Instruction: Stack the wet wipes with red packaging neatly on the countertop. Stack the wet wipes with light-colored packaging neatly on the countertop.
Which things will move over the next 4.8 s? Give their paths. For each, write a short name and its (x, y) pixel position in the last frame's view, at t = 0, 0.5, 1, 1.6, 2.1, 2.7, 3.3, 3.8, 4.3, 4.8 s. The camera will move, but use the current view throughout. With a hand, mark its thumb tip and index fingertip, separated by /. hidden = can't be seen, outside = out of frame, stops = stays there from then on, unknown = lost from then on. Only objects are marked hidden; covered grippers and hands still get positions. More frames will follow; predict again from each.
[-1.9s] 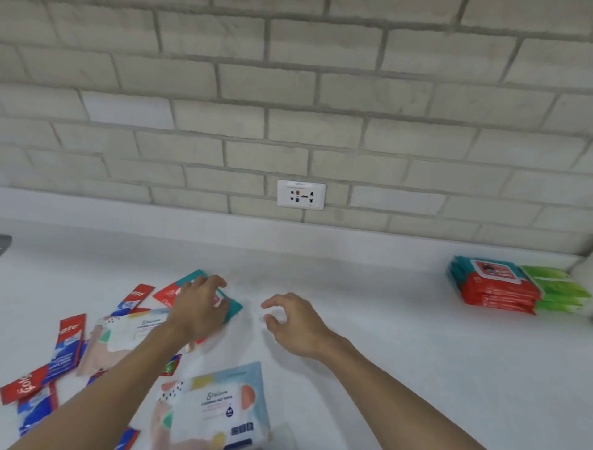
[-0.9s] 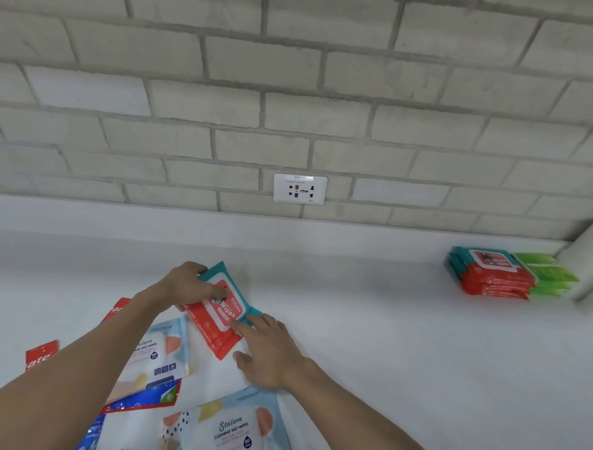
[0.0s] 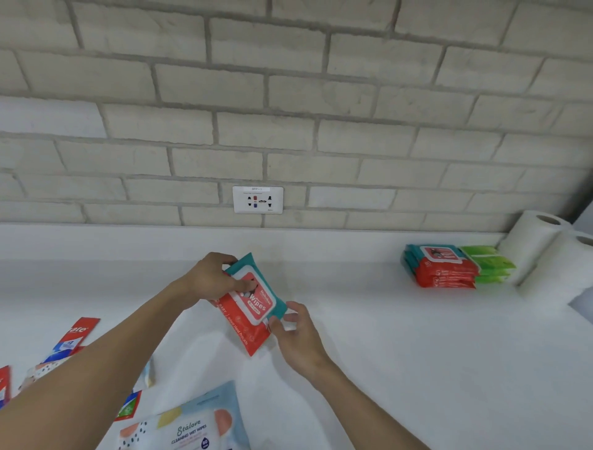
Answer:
red and teal wet wipes pack: (251, 303) (324, 292) (384, 286) (430, 270) (442, 253) (437, 255) (436, 254) (440, 253) (445, 253) (445, 253)
left hand: (256, 284)/(239, 266) (325, 267)/(308, 265) (381, 276)/(360, 265) (430, 269)/(412, 256) (435, 259)/(424, 244) (430, 256)/(421, 252) (428, 258)/(422, 259) (422, 258)/(412, 256) (411, 280)/(409, 271) (344, 348)/(345, 332)
right hand: (266, 315)/(282, 300) (340, 300)/(338, 296) (404, 289)/(402, 283) (452, 267)/(451, 261) (464, 247)/(467, 249) (462, 250)/(460, 246) (450, 256)/(449, 243) (453, 254)/(451, 243) (444, 275)/(437, 265) (377, 327)/(369, 324)

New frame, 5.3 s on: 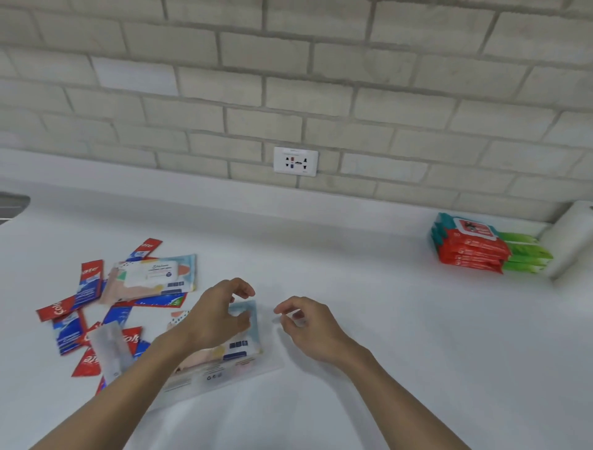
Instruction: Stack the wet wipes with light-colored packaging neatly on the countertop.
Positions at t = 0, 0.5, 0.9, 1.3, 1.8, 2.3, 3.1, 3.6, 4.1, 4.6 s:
pastel wet wipes pack: (222, 338) (211, 336) (213, 336) (219, 325) (258, 296) (329, 288) (389, 261) (386, 249) (391, 251) (393, 248)
left hand: (250, 312)/(253, 293) (219, 339)/(217, 296) (222, 342)/(214, 314) (229, 326)/(232, 299) (269, 296)/(269, 281) (334, 251)/(324, 263) (388, 251)/(380, 250) (385, 249)/(366, 239) (389, 247)/(374, 230) (394, 250)/(390, 236)
right hand: (280, 317)/(272, 312) (224, 338)/(243, 324) (226, 338)/(250, 318) (230, 333)/(256, 317) (269, 305)/(276, 291) (345, 292)/(345, 281) (406, 260)/(412, 260) (404, 252)/(418, 238) (406, 252)/(413, 246) (403, 261)/(403, 246)

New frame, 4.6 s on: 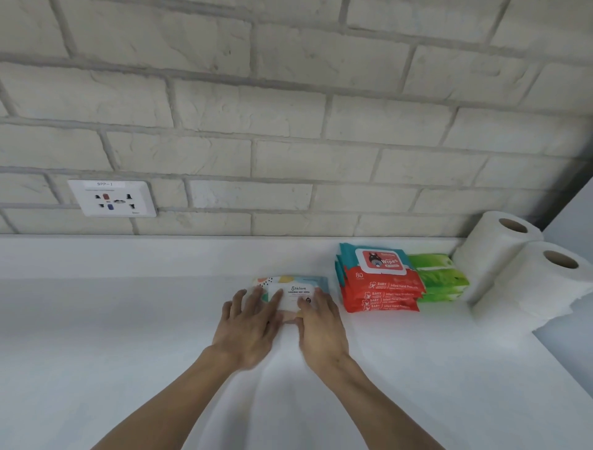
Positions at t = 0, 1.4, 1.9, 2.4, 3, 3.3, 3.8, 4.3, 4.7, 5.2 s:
pastel wet wipes pack: (291, 295) (303, 289) (309, 289) stops
pastel wet wipes pack: outside outside outside outside outside outside outside (31, 374) (145, 351) (250, 321)
left hand: (279, 316)/(279, 286) (276, 310)/(265, 282) (194, 352)/(199, 323) outside outside outside outside outside (106, 347)/(118, 338) (225, 327)/(220, 310)
right hand: (300, 317)/(300, 294) (307, 310)/(303, 295) (228, 358)/(222, 341) outside outside outside outside (6, 407)/(74, 370) (133, 377)/(153, 353) (260, 327)/(274, 314)

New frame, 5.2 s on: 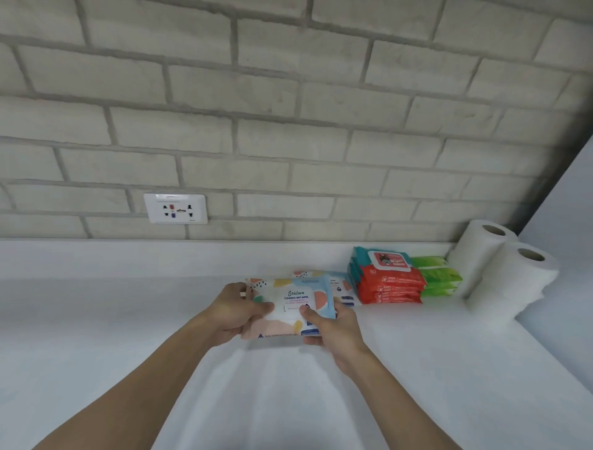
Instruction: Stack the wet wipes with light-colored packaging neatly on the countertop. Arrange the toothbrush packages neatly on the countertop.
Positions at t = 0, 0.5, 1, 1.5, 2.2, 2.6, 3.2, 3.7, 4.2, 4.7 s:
pastel wet wipes pack: (289, 306) (313, 284) (316, 283) (318, 284) (325, 283) stops
left hand: (275, 307)/(267, 296) (302, 286)/(292, 282) (308, 287)/(303, 284) (310, 285)/(301, 284) (312, 276)/(304, 286) (307, 280)/(301, 280) (291, 295)/(283, 283) (198, 384)/(207, 378) outside outside
right hand: (303, 306)/(311, 298) (332, 290)/(343, 270) (336, 302)/(337, 285) (331, 301)/(326, 283) (327, 306)/(328, 279) (325, 306)/(327, 279) (321, 319)/(312, 302) (259, 368)/(248, 364) outside outside

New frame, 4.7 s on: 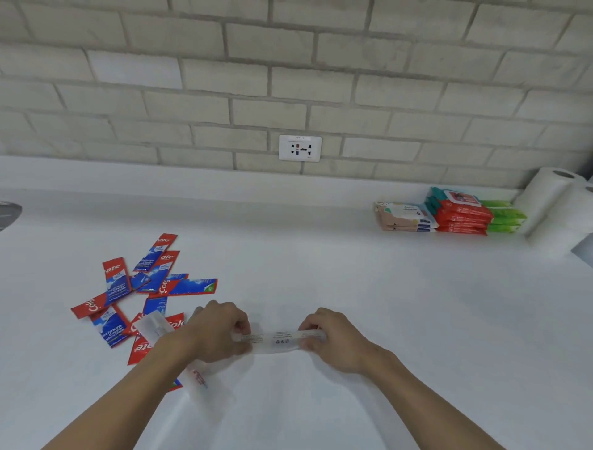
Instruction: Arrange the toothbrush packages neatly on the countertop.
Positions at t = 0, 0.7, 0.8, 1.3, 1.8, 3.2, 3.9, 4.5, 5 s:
translucent toothbrush package: (276, 341) (308, 304) (314, 299) (330, 276) (360, 263) (368, 244) (377, 236) (379, 234) (382, 232)
left hand: (254, 344)/(252, 331) (287, 281)/(287, 261) (291, 269)/(289, 250) (343, 247)/(346, 253) (383, 228)/(387, 233) (377, 230)/(375, 226) (379, 226)/(373, 218) (353, 231)/(348, 219) (283, 249)/(284, 239)
right hand: (301, 339)/(299, 335) (331, 310)/(328, 315) (331, 307)/(328, 311) (345, 273)/(341, 276) (378, 210)/(378, 219) (397, 217)/(396, 207) (395, 219)/(394, 209) (368, 219)/(362, 216) (303, 244)/(296, 243)

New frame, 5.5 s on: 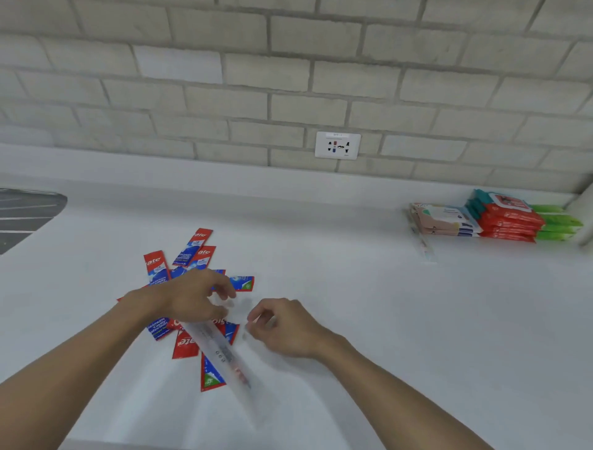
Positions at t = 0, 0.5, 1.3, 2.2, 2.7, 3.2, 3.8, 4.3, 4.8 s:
translucent toothbrush package: (225, 363) (220, 345) (276, 320) (349, 261) (382, 242) (398, 241) stops
left hand: (229, 312)/(238, 297) (206, 332)/(217, 309) (245, 277)/(247, 257) (351, 273)/(347, 282) (384, 251)/(388, 242) (408, 242)/(403, 229) (413, 247)/(407, 232) (410, 245)/(407, 229) (400, 243)/(393, 228)
right hand: (244, 329)/(247, 322) (222, 368)/(239, 350) (266, 326)/(271, 316) (371, 228)/(370, 230) (400, 204)/(401, 209) (402, 212)/(408, 202) (404, 217)/(398, 212) (407, 221)/(404, 225) (400, 221)/(393, 217)

